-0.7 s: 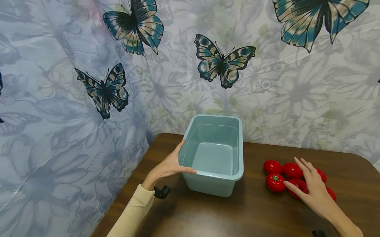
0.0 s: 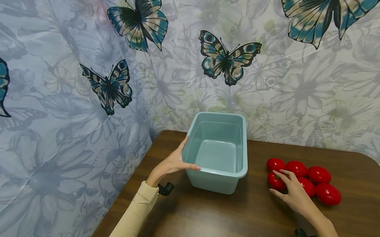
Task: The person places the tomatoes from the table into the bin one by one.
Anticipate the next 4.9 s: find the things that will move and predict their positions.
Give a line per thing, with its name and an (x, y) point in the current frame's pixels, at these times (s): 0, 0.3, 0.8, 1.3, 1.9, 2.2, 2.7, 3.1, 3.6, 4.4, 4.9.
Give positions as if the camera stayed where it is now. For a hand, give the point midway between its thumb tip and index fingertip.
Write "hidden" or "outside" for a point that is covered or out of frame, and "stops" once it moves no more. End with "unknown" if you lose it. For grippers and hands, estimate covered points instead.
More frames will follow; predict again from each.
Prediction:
red tomato: (276, 180) (275, 183) (275, 160) (231, 126) (218, 124) (218, 127) (200, 162) stops
right hand: (273, 182) (270, 182) (269, 159) (229, 124) (219, 122) (219, 125) (219, 129) (227, 128) (278, 142) (271, 163) (269, 164)

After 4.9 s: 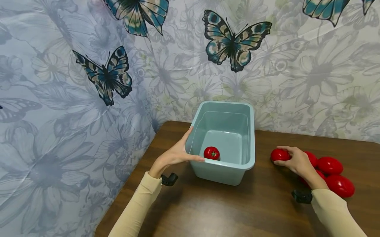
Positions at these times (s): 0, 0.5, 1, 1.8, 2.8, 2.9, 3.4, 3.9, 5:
red tomato: (280, 156) (280, 156) (278, 157) (259, 115) (231, 104) (230, 105) (227, 110) (209, 147) (209, 147)
right hand: (278, 156) (277, 156) (275, 156) (261, 112) (234, 101) (233, 101) (231, 106) (230, 108) (293, 125)

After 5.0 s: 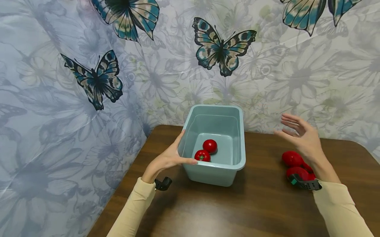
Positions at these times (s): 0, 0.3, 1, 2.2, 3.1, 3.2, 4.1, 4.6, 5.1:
red tomato: (297, 175) (297, 175) (298, 175) (292, 152) (229, 110) (228, 110) (226, 113) (217, 157) (217, 157)
right hand: (279, 124) (302, 149) (294, 173) (288, 148) (225, 107) (224, 107) (223, 110) (222, 111) (242, 112)

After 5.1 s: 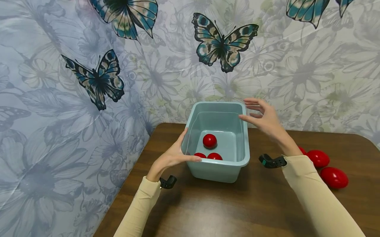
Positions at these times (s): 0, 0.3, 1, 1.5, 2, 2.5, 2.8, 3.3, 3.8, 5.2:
red tomato: (334, 178) (335, 177) (337, 176) (337, 176) (336, 174) (302, 126) (254, 105) (227, 103) (226, 108) (233, 139)
right hand: (244, 109) (285, 118) (335, 168) (332, 172) (332, 169) (294, 125) (248, 104) (222, 101) (221, 108) (295, 117)

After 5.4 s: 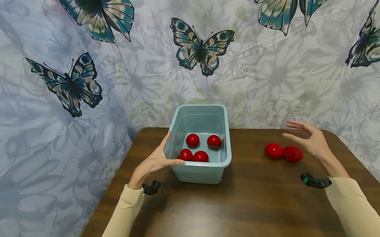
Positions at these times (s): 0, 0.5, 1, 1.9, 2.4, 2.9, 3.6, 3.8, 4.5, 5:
red tomato: (274, 151) (274, 151) (274, 151) (277, 122) (220, 105) (206, 110) (195, 145) stops
right hand: (287, 128) (273, 145) (270, 150) (275, 119) (218, 104) (203, 109) (204, 110) unknown

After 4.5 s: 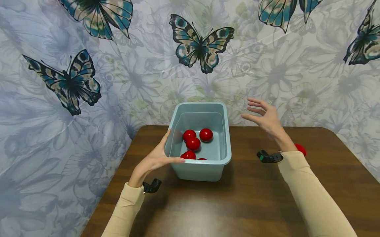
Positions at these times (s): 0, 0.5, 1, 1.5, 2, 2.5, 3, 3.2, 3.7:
red tomato: (301, 150) (301, 150) (295, 150) (298, 150) (298, 132) (238, 110) (210, 107) (210, 107) (215, 151)
right hand: (246, 107) (304, 125) (296, 148) (299, 149) (298, 129) (237, 107) (208, 104) (208, 104) unknown

